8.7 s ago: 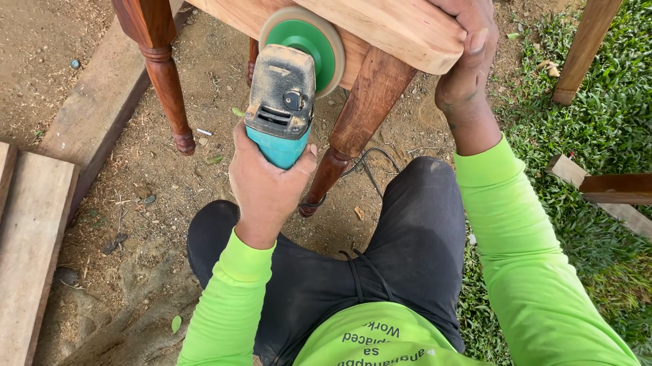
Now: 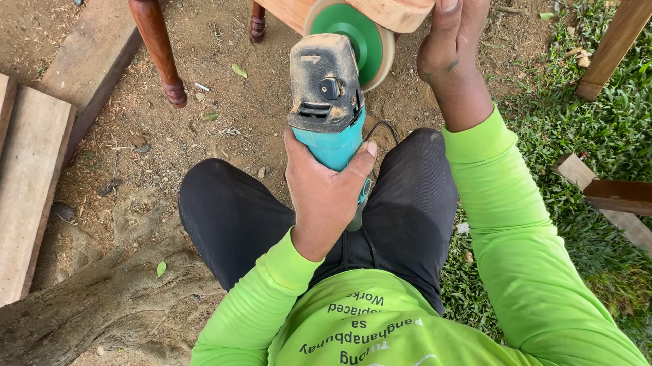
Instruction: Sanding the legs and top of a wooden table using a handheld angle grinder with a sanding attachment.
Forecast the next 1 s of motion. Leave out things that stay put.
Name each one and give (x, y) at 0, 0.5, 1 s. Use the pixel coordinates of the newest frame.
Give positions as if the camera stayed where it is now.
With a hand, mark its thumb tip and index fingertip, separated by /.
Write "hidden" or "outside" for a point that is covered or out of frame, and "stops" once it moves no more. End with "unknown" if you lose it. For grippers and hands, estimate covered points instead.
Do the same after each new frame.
teal angle grinder with green sanding disc: (329, 110) (318, 117) (284, 157)
left hand: (372, 146)/(317, 117) (358, 150)/(308, 123) (319, 177)/(279, 159)

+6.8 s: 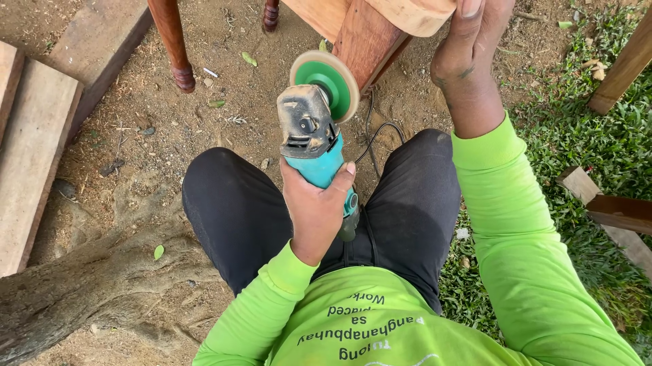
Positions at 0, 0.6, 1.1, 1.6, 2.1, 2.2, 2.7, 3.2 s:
teal angle grinder with green sanding disc: (313, 143) (319, 134) (313, 137) (324, 128) (311, 134) (318, 128) (316, 122) (322, 120)
left hand: (352, 165)/(312, 143) (358, 160)/(314, 133) (353, 159)/(314, 134) (362, 154)/(316, 127) (355, 157)/(310, 133) (359, 155)/(313, 132) (358, 151)/(314, 124) (363, 150)/(318, 122)

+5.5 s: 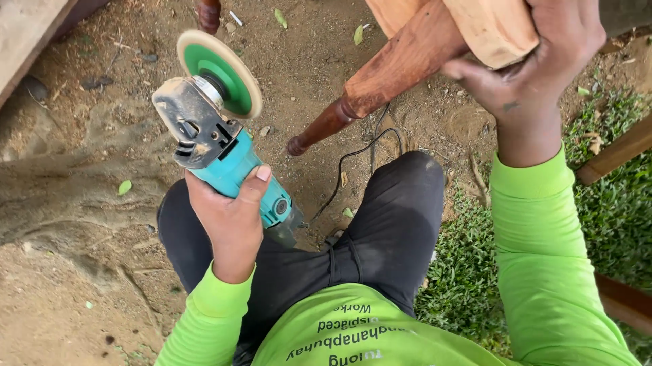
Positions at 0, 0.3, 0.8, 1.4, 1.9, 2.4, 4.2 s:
teal angle grinder with green sanding disc: (215, 148) (199, 207) (231, 182) (237, 182) (218, 197) (210, 187) (224, 171)
left hand: (266, 169)/(220, 145) (244, 223)/(205, 197) (256, 197)/(237, 175) (257, 192)/(239, 175) (236, 204)/(224, 192) (225, 192)/(216, 184) (240, 174)/(231, 168)
right hand: (443, 68)/outside (455, 70)/outside (382, 78)/(424, 17) (301, 125)/(310, 68) (244, 171)/(260, 90) (250, 71)/(258, 59) unknown

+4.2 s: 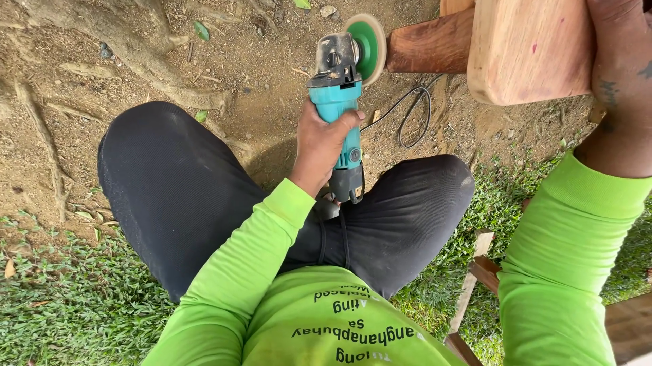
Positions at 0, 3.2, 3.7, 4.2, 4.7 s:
teal angle grinder with green sanding disc: (336, 98) (346, 98) (343, 98) (344, 106) (344, 120)
left hand: (360, 114)/(341, 97) (369, 116)/(348, 97) (367, 116)/(346, 100) (366, 121)/(347, 103) (367, 134)/(348, 115)

